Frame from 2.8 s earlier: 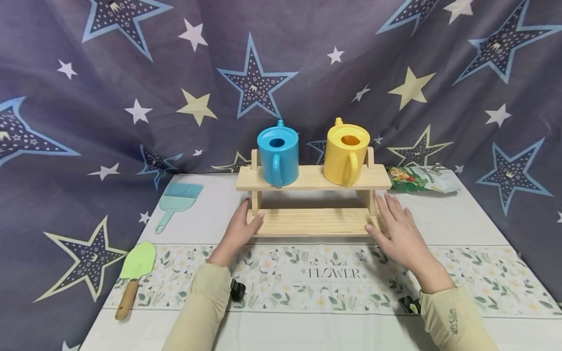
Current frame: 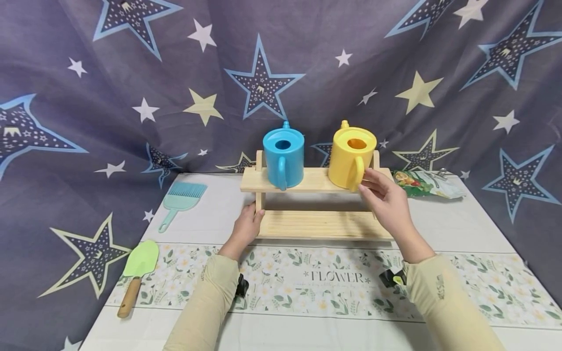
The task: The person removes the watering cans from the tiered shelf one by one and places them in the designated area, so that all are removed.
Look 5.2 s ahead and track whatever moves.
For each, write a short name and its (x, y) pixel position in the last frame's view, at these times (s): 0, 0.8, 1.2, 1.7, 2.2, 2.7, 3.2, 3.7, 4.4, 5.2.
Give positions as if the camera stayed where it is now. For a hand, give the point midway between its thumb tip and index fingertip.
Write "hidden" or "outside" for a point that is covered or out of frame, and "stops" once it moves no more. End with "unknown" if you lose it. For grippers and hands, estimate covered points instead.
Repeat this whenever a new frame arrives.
yellow watering can: (352, 157) (352, 156) (352, 156) (353, 159) (356, 161) (367, 164) (379, 166) (392, 169) (414, 175) (435, 184)
right hand: (355, 177) (346, 176) (346, 176) (349, 177) (353, 181) (364, 184) (378, 187) (392, 190) (415, 196) (437, 207)

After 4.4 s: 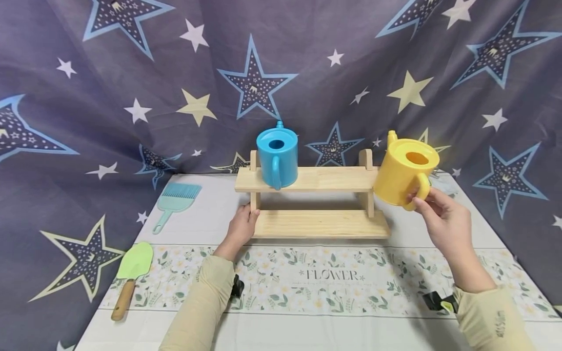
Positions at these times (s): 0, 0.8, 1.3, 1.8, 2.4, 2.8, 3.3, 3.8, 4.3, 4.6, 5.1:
yellow watering can: (406, 173) (427, 181) (433, 190) (427, 195) (417, 202) (413, 206) (411, 208) stops
right hand: (407, 194) (429, 204) (434, 210) (428, 214) (420, 220) (417, 221) (414, 224) (412, 230) (413, 234) (425, 229) (413, 217)

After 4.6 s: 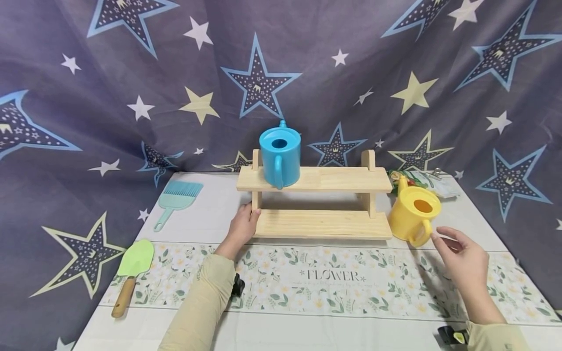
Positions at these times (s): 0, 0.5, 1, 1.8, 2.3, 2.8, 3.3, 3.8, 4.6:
right hand: (428, 231) (416, 218) (383, 209) (354, 200) (334, 194) (323, 186) (314, 183) (299, 182) (278, 180)

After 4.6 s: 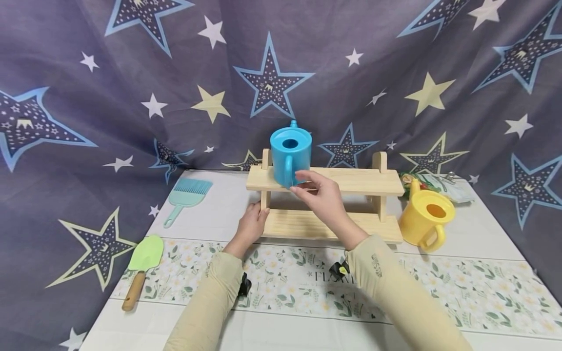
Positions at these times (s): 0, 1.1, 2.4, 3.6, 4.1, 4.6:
blue watering can: (292, 156) (291, 156) (294, 158) (320, 160) (335, 164) (354, 166)
right hand: (288, 181) (279, 177) (297, 175) (324, 180) (339, 185) (358, 189)

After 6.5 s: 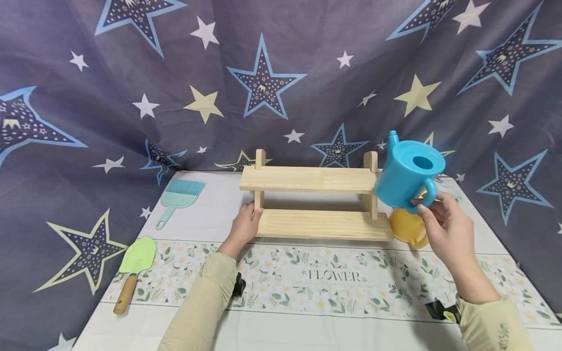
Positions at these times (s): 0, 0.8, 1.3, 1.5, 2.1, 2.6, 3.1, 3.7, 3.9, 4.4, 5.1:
blue watering can: (408, 175) (431, 178) (452, 179) (459, 180) (476, 184) (485, 186) (488, 190) (482, 198) (480, 200) (471, 206) (464, 213)
right hand: (413, 199) (437, 202) (458, 205) (467, 205) (487, 207) (500, 208) (500, 212) (494, 221) (490, 223) (479, 228) (471, 233)

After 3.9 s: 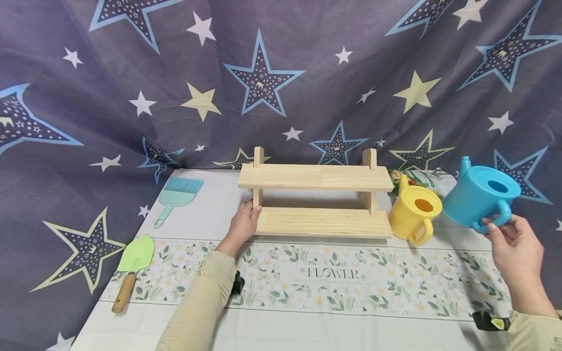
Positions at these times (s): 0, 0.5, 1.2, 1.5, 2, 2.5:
blue watering can: (479, 198) (470, 204) (463, 211) (461, 213) stops
right hand: (489, 220) (478, 226) (469, 231) (467, 232) (464, 236) (464, 239)

